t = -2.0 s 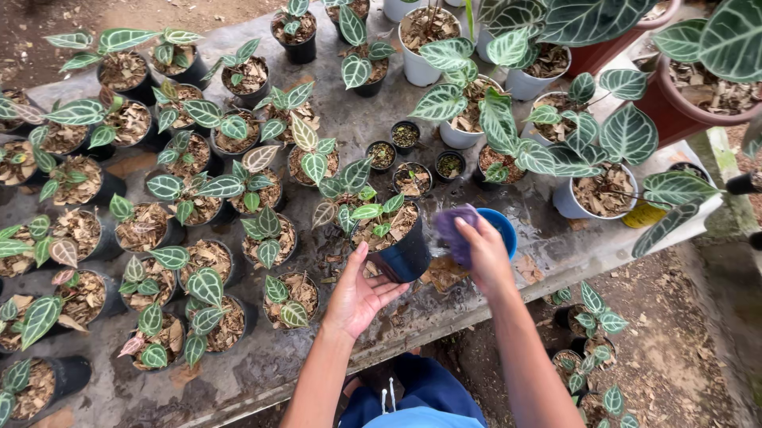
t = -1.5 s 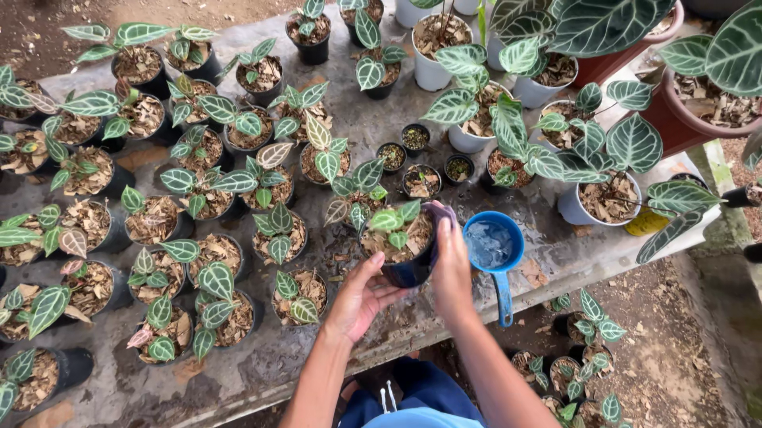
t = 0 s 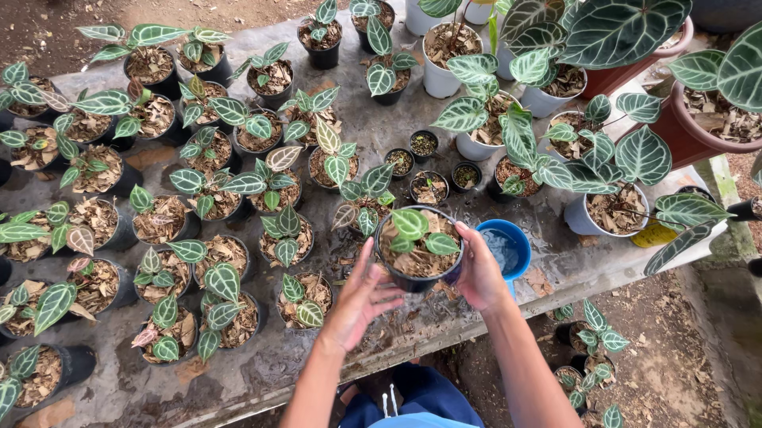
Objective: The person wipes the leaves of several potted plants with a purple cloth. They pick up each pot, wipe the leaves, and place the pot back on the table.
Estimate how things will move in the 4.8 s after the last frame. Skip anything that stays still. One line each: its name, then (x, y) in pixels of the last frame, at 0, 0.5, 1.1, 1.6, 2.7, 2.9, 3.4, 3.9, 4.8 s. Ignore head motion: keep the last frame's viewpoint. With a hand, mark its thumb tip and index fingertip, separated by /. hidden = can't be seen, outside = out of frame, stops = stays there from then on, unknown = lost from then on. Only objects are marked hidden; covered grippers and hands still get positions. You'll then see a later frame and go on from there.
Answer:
small black pot with green-leaved plant: (419, 248) (420, 260) (404, 245) (405, 234) (400, 254) (396, 264) (424, 237) (418, 245) (404, 232)
purple cloth: (454, 272) (468, 258) (480, 246) (435, 243) (419, 213) (428, 228) (451, 267) (453, 257) (451, 220)
left hand: (373, 268)/(370, 242) (391, 270)/(404, 269) (370, 247)/(388, 252) (380, 245)/(395, 251) (361, 262)/(387, 260) (351, 265)/(368, 239) (395, 262)/(393, 239) (378, 250)/(403, 251) (369, 240)/(386, 244)
right hand: (463, 225)/(439, 225) (456, 246)/(439, 247) (487, 253)/(485, 247) (428, 254)/(440, 224) (435, 206)/(405, 220) (428, 225)/(402, 233) (469, 226)/(439, 220) (460, 236)/(440, 241) (461, 222)/(447, 211)

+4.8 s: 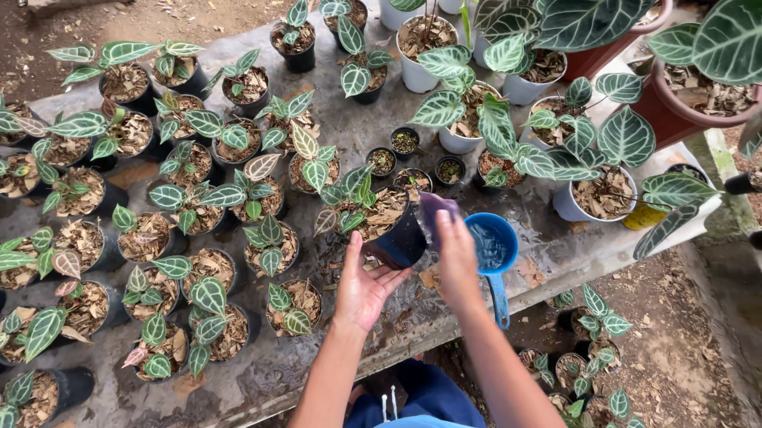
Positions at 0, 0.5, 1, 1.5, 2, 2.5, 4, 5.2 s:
small black pot with green-leaved plant: (389, 228) (391, 229) (390, 256) (407, 242) (392, 239) (399, 228) (396, 258) (400, 248)
purple cloth: (436, 214) (422, 207) (428, 240) (435, 275) (455, 238) (480, 237) hidden (460, 243)
left hand: (352, 240)/(374, 241) (354, 244)/(378, 244) (341, 258)/(370, 249) (393, 273)/(391, 247) (353, 247)/(384, 247) (362, 233)/(392, 238) (359, 270)/(377, 263) (358, 260)/(384, 253)
right hand: (446, 215)/(432, 205) (432, 197)/(419, 192) (429, 222)/(403, 228) (457, 241)/(431, 227) (463, 224)/(447, 228) (481, 242)/(480, 236) (426, 215)/(397, 231) (479, 222)/(456, 233)

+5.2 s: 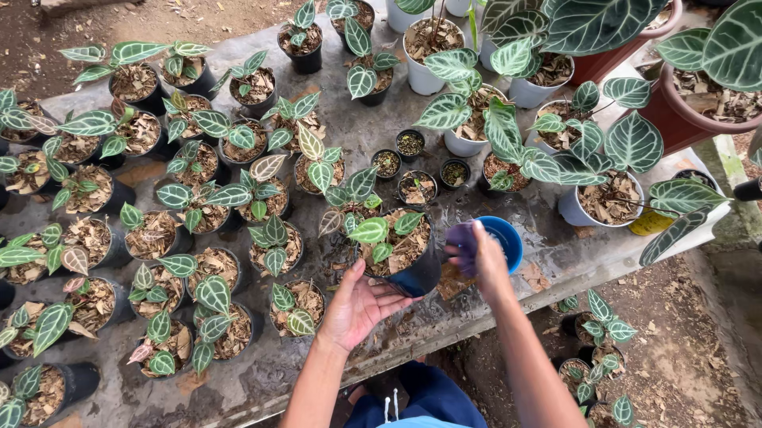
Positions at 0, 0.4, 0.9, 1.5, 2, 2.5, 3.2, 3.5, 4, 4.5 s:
small black pot with green-leaved plant: (401, 251) (405, 245) (434, 247) (425, 248) (420, 255) (389, 277) (252, 368) (157, 426) outside outside
purple cloth: (462, 246) (476, 242) (464, 249) (452, 279) (495, 284) (494, 274) stops
left hand: (360, 262)/(386, 256) (362, 258)/(386, 254) (391, 258)/(411, 259) (382, 262)/(402, 261) (389, 282)/(399, 271) (375, 310)/(374, 284) (274, 386)/(267, 349) outside/(223, 416) outside outside
right hand: (480, 226)/(457, 236) (476, 243)/(489, 239) (477, 238)/(458, 217) (451, 247)/(430, 247) (488, 292)/(502, 264) (436, 274)/(426, 262) (337, 305)/(328, 302) (265, 339)/(259, 335) (182, 374)/(180, 372) (140, 374)/(143, 378)

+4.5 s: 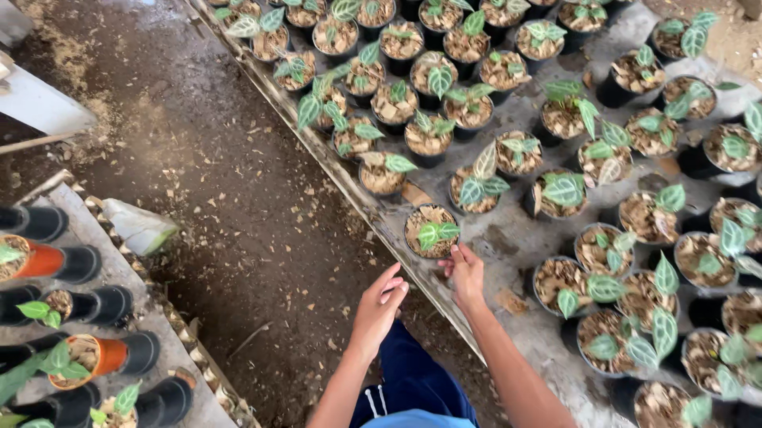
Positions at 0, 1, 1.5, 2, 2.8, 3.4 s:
small black pot with green-leaved plant: (431, 233) (397, 210) stops
left hand: (404, 288)/(398, 270) (377, 251)/(381, 240) (383, 219)/(392, 213) (379, 219)/(393, 216) (397, 273)/(411, 279) (407, 361)/(422, 361)
right hand: (453, 250)/(446, 250) (435, 250)/(436, 247) (459, 288)/(477, 273) (437, 268)/(436, 264) (427, 325)/(427, 318) outside/(436, 420)

